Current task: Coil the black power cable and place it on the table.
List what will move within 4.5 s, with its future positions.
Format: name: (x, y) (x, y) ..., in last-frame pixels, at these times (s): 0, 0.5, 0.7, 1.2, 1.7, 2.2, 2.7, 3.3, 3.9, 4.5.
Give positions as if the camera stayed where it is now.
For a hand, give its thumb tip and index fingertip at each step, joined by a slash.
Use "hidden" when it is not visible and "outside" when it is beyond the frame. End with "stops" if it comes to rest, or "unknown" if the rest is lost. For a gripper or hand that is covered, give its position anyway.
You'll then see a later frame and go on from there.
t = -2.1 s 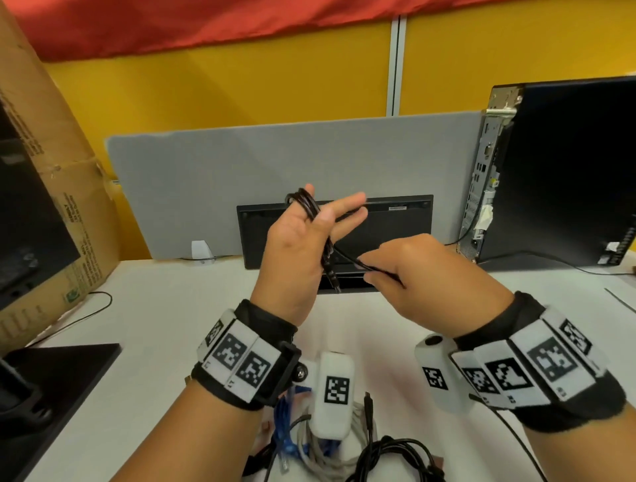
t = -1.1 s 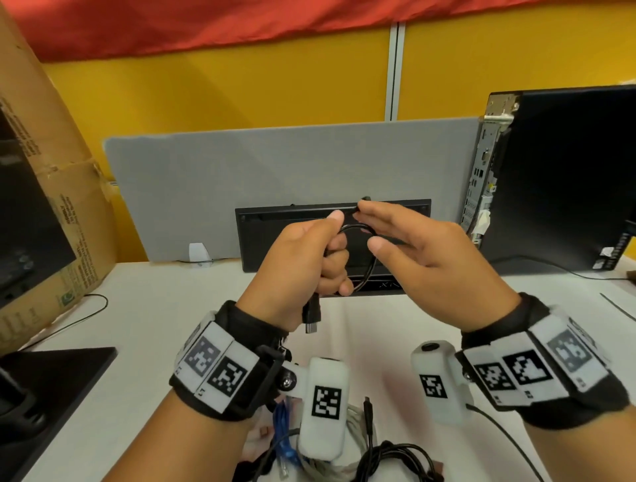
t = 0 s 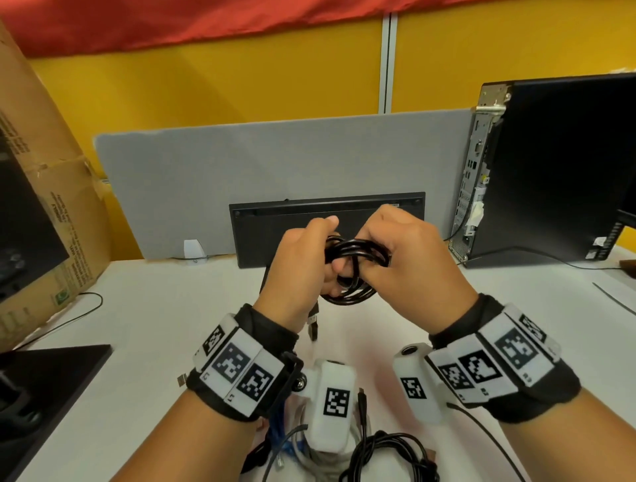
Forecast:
black HDMI cable: (353, 268) (351, 263) (350, 270) (363, 269) (342, 242) (319, 248) (345, 247) (344, 248) (342, 255) (338, 239)
left hand: (334, 219)/(343, 258) (350, 216)/(341, 251) (360, 217)/(345, 257) (356, 221)/(352, 263) (337, 221)/(328, 247) (318, 208)/(310, 236) (325, 196)/(321, 230) (319, 202)/(329, 234) (331, 205)/(347, 233) (324, 212)/(330, 230)
right hand: (360, 256)/(358, 258) (333, 247)/(361, 275) (334, 258)/(380, 245) (369, 214)/(356, 214) (366, 227)/(346, 245) (375, 219)/(356, 235) (375, 220)/(358, 216) (346, 242)/(343, 229) (355, 240)/(334, 230) (363, 237)/(363, 258)

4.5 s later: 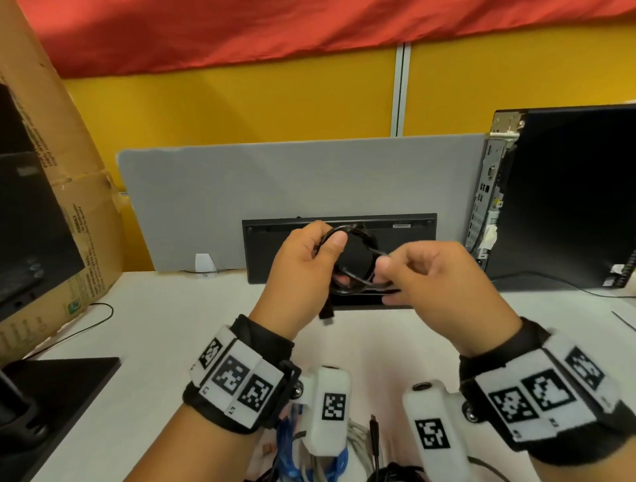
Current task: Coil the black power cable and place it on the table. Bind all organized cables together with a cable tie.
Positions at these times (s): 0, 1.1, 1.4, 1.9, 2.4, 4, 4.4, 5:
black HDMI cable: (354, 260) (361, 249) (361, 243) (358, 245) (368, 248) (410, 270) (408, 271) (413, 273)
black zip tie: (624, 321) (624, 321) (624, 321) (624, 321) (624, 321) (624, 321) (624, 321) outside
left hand: (340, 233)/(345, 251) (340, 244)/(346, 252) (344, 242)/(349, 252) (343, 241)/(347, 234) (348, 246)/(358, 254) (394, 265)/(393, 274) (394, 263)/(389, 271) (398, 263)/(394, 275)
right hand: (378, 259)/(378, 280) (407, 247)/(402, 231) (401, 250)/(388, 242) (376, 251)/(394, 215) (390, 249)/(381, 238) unknown

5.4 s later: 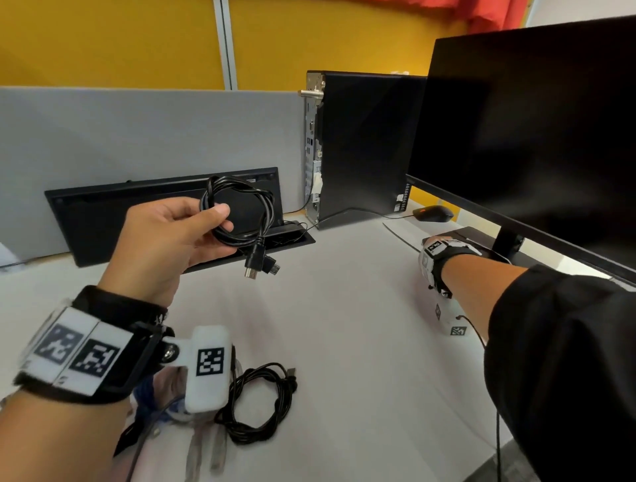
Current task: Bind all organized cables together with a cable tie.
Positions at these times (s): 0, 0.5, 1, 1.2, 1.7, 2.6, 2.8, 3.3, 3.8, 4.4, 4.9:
black HDMI cable: (238, 213) (226, 208) (187, 201) (160, 195) (128, 190) (216, 242) (220, 262) (228, 282) (284, 257) (327, 306) (323, 303)
black zip tie: (403, 240) (330, 216) (271, 172) (258, 164) (275, 173) (243, 230) (121, 177) (188, 184) (252, 184) (250, 230) (271, 244)
black USB cable: (258, 403) (258, 403) (258, 403) (258, 403) (258, 403) (258, 403) (258, 403) (258, 403) (258, 403) (244, 315) (229, 224)
left hand: (225, 207)/(225, 215) (209, 201)/(210, 208) (178, 194)/(180, 206) (148, 189)/(156, 199) (118, 184)/(123, 186) (181, 209)/(202, 209) (179, 217)/(199, 205) (210, 249)/(225, 262) (232, 268)/(234, 269) (250, 300)/(235, 296) (214, 211)/(211, 215)
right hand: (427, 266)/(433, 250) (353, 218)/(356, 226) (272, 159)/(267, 167) (282, 140)/(268, 153) (304, 141)/(295, 159) (239, 177)/(218, 192) (228, 191)/(209, 203) (195, 209)/(176, 212) (252, 195)/(245, 206) (278, 243)/(270, 254) (275, 237)/(265, 255)

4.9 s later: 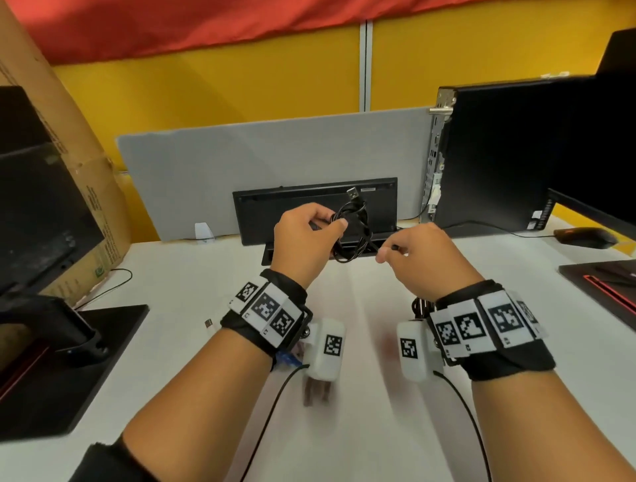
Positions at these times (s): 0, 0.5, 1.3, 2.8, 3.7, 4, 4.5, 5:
black HDMI cable: (421, 308) (395, 304) (369, 306) (395, 306) (404, 310) (392, 312) (388, 316) (372, 314)
black zip tie: (382, 248) (366, 246) (361, 285) (363, 244) (355, 260) (375, 272) (374, 257) (343, 272)
black USB cable: (351, 231) (351, 249) (349, 270) (383, 305) (394, 306) (380, 308) (376, 311) (357, 307)
gray network cable: (316, 383) (316, 383) (316, 383) (326, 345) (331, 229) (357, 253) (357, 261) (339, 297)
left hand: (341, 219)/(339, 222) (348, 239)/(348, 235) (338, 239)/(347, 239) (317, 323)/(310, 318) (332, 231)/(336, 222) (363, 247)/(355, 221) (349, 248)/(355, 246) (336, 239)/(343, 240)
right hand: (386, 245)/(376, 258) (356, 244)/(349, 255) (373, 236)/(356, 249) (364, 256)/(367, 255) (358, 264)/(357, 268) (363, 253)/(354, 258) (362, 255)/(350, 255) (366, 239)/(359, 254)

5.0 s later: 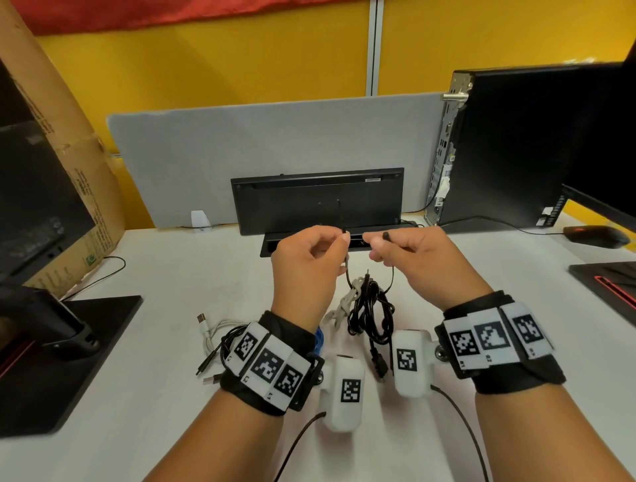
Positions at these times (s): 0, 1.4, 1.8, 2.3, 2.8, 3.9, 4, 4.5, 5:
black HDMI cable: (378, 316) (396, 323) (397, 321) (392, 314) (386, 327) (372, 315) (367, 316) (358, 322) (362, 318)
black zip tie: (348, 270) (358, 248) (344, 224) (334, 229) (338, 259) (341, 269) (337, 274) (312, 252) (318, 250)
black USB cable: (362, 308) (380, 323) (382, 321) (377, 318) (374, 320) (360, 316) (356, 320) hidden hidden
gray network cable: (347, 303) (359, 317) (362, 317) (352, 315) (348, 304) (333, 310) (327, 315) (314, 326) (323, 320)
blue network cable: (319, 341) (332, 214) (370, 250) (355, 268) (360, 282) (328, 317) (320, 324) (301, 338) (311, 325)
thin black cable: (227, 348) (227, 348) (227, 348) (227, 348) (227, 348) (227, 348) (227, 348) (246, 354) (268, 273)
left hand: (341, 234)/(349, 235) (327, 212)/(320, 210) (364, 252)/(369, 244) (345, 239)/(344, 241) (330, 229)/(329, 238) (346, 234)/(347, 234) (340, 240)/(340, 240) (261, 338)/(261, 324) (290, 248)/(282, 255)
right hand: (374, 236)/(366, 251) (359, 257)/(371, 279) (364, 254)/(362, 273) (358, 254)/(352, 271) (375, 257)/(388, 279) (345, 250)/(342, 260) (339, 255)/(335, 267) (313, 261)/(319, 281) (325, 255)/(331, 278)

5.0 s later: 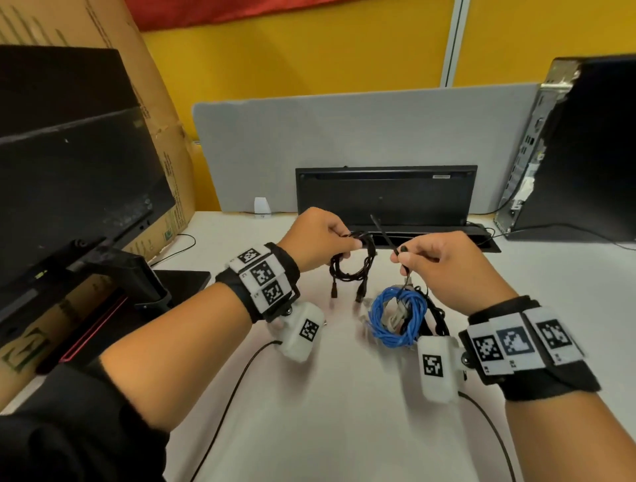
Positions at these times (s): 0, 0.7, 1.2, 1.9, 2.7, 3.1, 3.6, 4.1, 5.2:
black HDMI cable: (435, 318) (475, 322) (463, 315) (448, 317) (427, 313) (429, 314) (460, 311) (486, 310) (468, 301)
black zip tie: (392, 244) (422, 213) (418, 252) (416, 253) (382, 241) (385, 239) (401, 214) (423, 218) (465, 252)
black USB cable: hidden hidden (448, 307) hidden hidden hidden hidden hidden (454, 293)
gray network cable: (396, 314) (439, 310) (418, 304) (403, 303) (381, 311) (386, 310) (417, 309) (439, 307) hidden
blue network cable: (397, 316) (435, 314) (421, 304) (407, 314) (382, 320) (387, 319) (415, 322) (442, 325) (442, 312)
thin black cable: (352, 260) (459, 249) (443, 278) (424, 297) (383, 310) (388, 305) (431, 300) (467, 305) (449, 296)
white USB cable: hidden hidden hidden hidden (291, 319) (325, 264) (438, 238) (444, 254) (414, 289)
left hand: (359, 240)/(350, 246) (426, 226)/(415, 220) (419, 223)/(420, 234) (428, 225)/(429, 230) (288, 310)/(286, 296) (319, 255)/(311, 260) (429, 242)/(427, 246) (433, 234)/(433, 239) (436, 239)/(436, 248)
right hand: (399, 250)/(403, 273) (444, 246)/(449, 266) (460, 244)/(454, 255) (424, 241)/(410, 238) (384, 249)/(383, 267) (390, 245)/(389, 265) (422, 243)/(421, 261) (442, 240)/(444, 259) (470, 231)/(462, 220)

